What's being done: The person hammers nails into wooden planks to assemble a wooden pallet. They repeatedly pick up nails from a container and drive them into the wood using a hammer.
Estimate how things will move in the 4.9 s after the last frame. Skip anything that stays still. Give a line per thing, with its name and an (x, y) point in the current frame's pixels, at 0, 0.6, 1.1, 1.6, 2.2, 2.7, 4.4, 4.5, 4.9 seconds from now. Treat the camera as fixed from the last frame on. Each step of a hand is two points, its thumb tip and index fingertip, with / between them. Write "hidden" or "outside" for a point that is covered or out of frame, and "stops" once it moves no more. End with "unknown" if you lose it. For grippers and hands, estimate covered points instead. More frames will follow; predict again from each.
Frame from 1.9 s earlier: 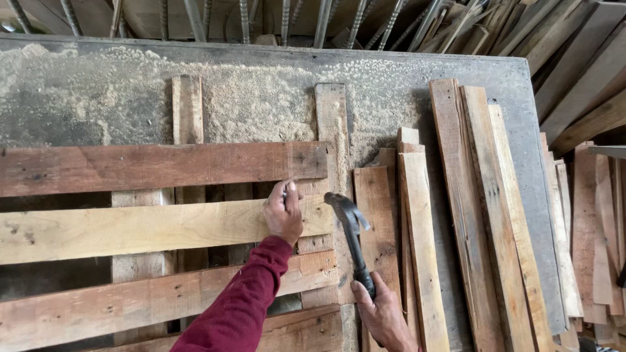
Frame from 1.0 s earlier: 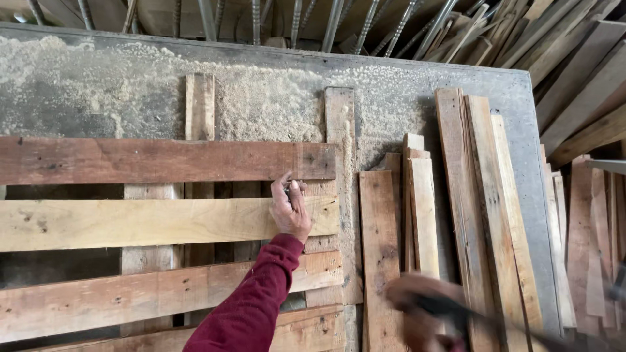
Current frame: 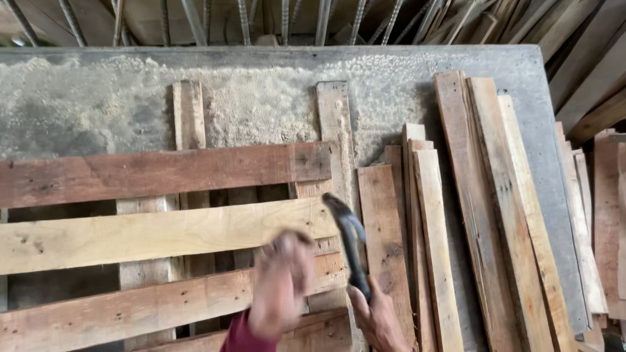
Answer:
black-handled claw hammer: (350, 244) (347, 229) (356, 259) (358, 256) (362, 255) (361, 261) (457, 232) outside (384, 248)
bunch of dark nails: hidden hidden (305, 236) (310, 238) (313, 241) (305, 206) (281, 194) (280, 200) (281, 192)
left hand: (286, 249)/(299, 244) (325, 284)/(345, 287) (305, 216)/(314, 205) (314, 218)/(319, 220) (311, 213)/(315, 224) (325, 208)/(326, 205) (285, 195)/(286, 186) stops
right hand: (354, 286)/(357, 286) (349, 268)/(353, 268) (355, 301)/(358, 303) (356, 289)/(352, 293) (360, 289)/(356, 294) (361, 300)/(364, 302) (440, 288)/(424, 287) outside/(462, 348) (378, 303)/(377, 298)

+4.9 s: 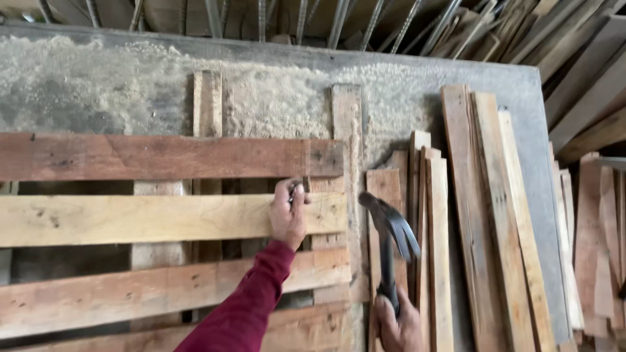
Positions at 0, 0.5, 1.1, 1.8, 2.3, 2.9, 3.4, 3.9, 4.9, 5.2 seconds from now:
black-handled claw hammer: (386, 252) (384, 239) (389, 223) (417, 195) (449, 189) (385, 215) (371, 213) (369, 210) (456, 226) (516, 233)
bunch of dark nails: (292, 192) (317, 168) (322, 171) (296, 147) (300, 144) (300, 150) (307, 155) (307, 160) (276, 146) (275, 146)
left hand: (298, 190)/(298, 182) (331, 169)/(332, 168) (338, 173)/(337, 169) (298, 136)/(298, 127) (304, 140)/(303, 134) (316, 148)/(321, 147) (326, 158)/(325, 157) (324, 168)/(322, 163) (278, 141)/(272, 127) (278, 140)/(277, 132)
right hand: (380, 306)/(379, 302) (376, 280)/(377, 274) (373, 253)/(373, 255) (417, 245)/(409, 246) (427, 256)/(418, 250) (374, 251)/(373, 251) (367, 247)/(367, 250) (361, 242)/(361, 244) (377, 213)/(375, 219) (513, 247)/(489, 220)

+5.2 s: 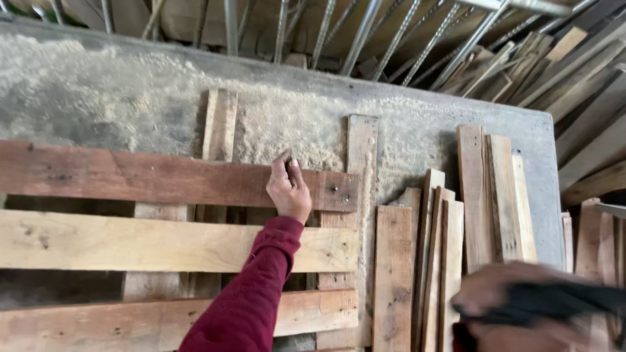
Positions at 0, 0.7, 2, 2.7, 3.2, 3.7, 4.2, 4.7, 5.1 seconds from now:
black-handled claw hammer: (558, 299) (370, 250) outside outside outside outside outside outside outside
bunch of dark nails: (288, 164) (290, 196) outside outside outside outside outside outside outside
left hand: (292, 158)/(291, 149) (287, 183)/(292, 166) outside outside outside outside outside outside outside
right hand: (554, 315)/(525, 278) (376, 286)/(371, 284) outside outside outside outside outside outside outside

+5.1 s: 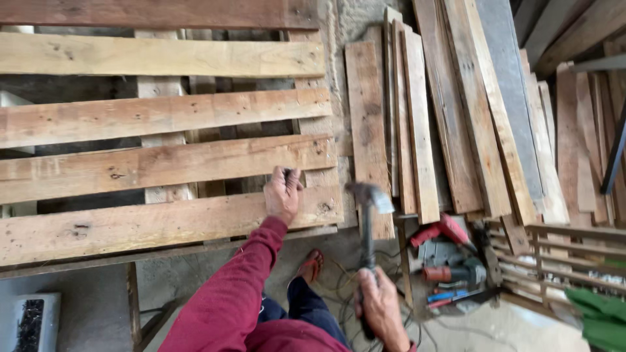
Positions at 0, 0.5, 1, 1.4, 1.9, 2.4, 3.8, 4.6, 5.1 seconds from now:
black-handled claw hammer: (368, 240) (360, 240) (357, 244) (357, 252) (366, 245) (373, 228) (306, 221) (217, 255) (182, 260)
bunch of dark nails: (287, 175) (299, 217) (295, 210) (307, 196) (303, 199) (272, 182) (223, 231) (130, 224) (137, 210)
left hand: (294, 166)/(292, 173) (302, 195)/(305, 201) (300, 190)/(303, 192) (322, 197)/(319, 189) (316, 196)/(316, 188) (278, 174)/(278, 173) (215, 211)/(217, 212) (149, 217)/(152, 219) (153, 212)/(154, 201)
right hand: (363, 270)/(360, 277) (359, 272)/(357, 277) (357, 277)/(354, 281) (356, 283)/(355, 288) (375, 278)/(371, 279) (384, 272)/(380, 287) (303, 267)/(305, 265) (213, 286)/(223, 287) (172, 306)/(178, 314)

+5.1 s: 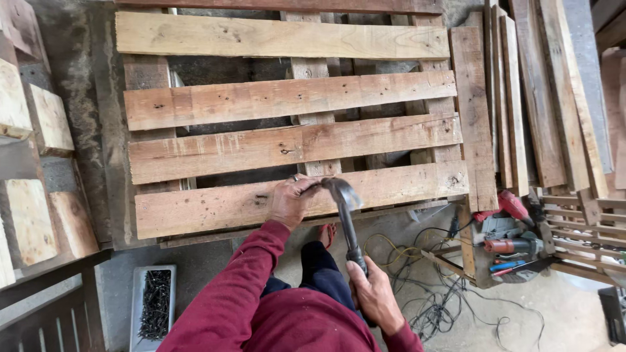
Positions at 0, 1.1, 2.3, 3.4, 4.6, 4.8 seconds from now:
black-handled claw hammer: (349, 230) (402, 197) (290, 97) (188, 37) (183, 4) outside
bunch of dark nails: (304, 187) (272, 175) hidden hidden (66, 36) (61, 30)
left hand: (319, 188)/(320, 179) (278, 172)/(278, 171) (207, 154)/(221, 157) outside (65, 27)/(59, 29) (59, 24)/(61, 28)
right hand: (353, 268)/(353, 276) (395, 265)/(374, 267) (303, 139)/(303, 140) (190, 61)/(206, 74) (188, 35)/(197, 43) outside/(196, 14)

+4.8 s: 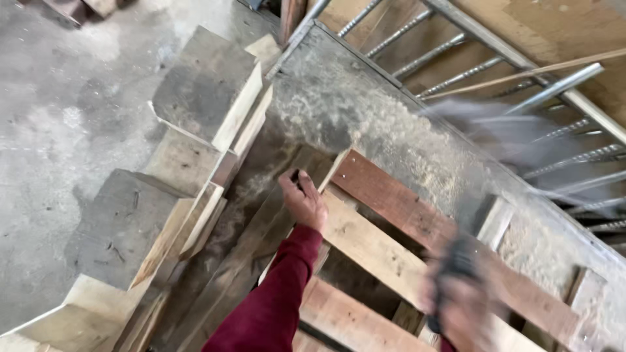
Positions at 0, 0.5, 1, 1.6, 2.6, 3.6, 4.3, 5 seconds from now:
black-handled claw hammer: (468, 220) (398, 233) (378, 259) (385, 266) (440, 265) (573, 339) (379, 245) (390, 255)
bunch of dark nails: (296, 178) (313, 186) (331, 195) hidden hidden hidden hidden hidden
left hand: (301, 176)/(297, 174) (292, 171)/(300, 176) (328, 183)/(334, 178) (350, 181)/(344, 191) (360, 188)/(358, 180) (323, 169)/(320, 172) (311, 171)/(310, 170) (330, 193)/(328, 189)
right hand: (431, 280)/(417, 275) (394, 283)/(392, 289) (377, 299)/(375, 307) (381, 302)/(371, 308) (417, 301)/(406, 293) outside/(507, 314) (394, 282)/(393, 291) (392, 292)/(395, 294)

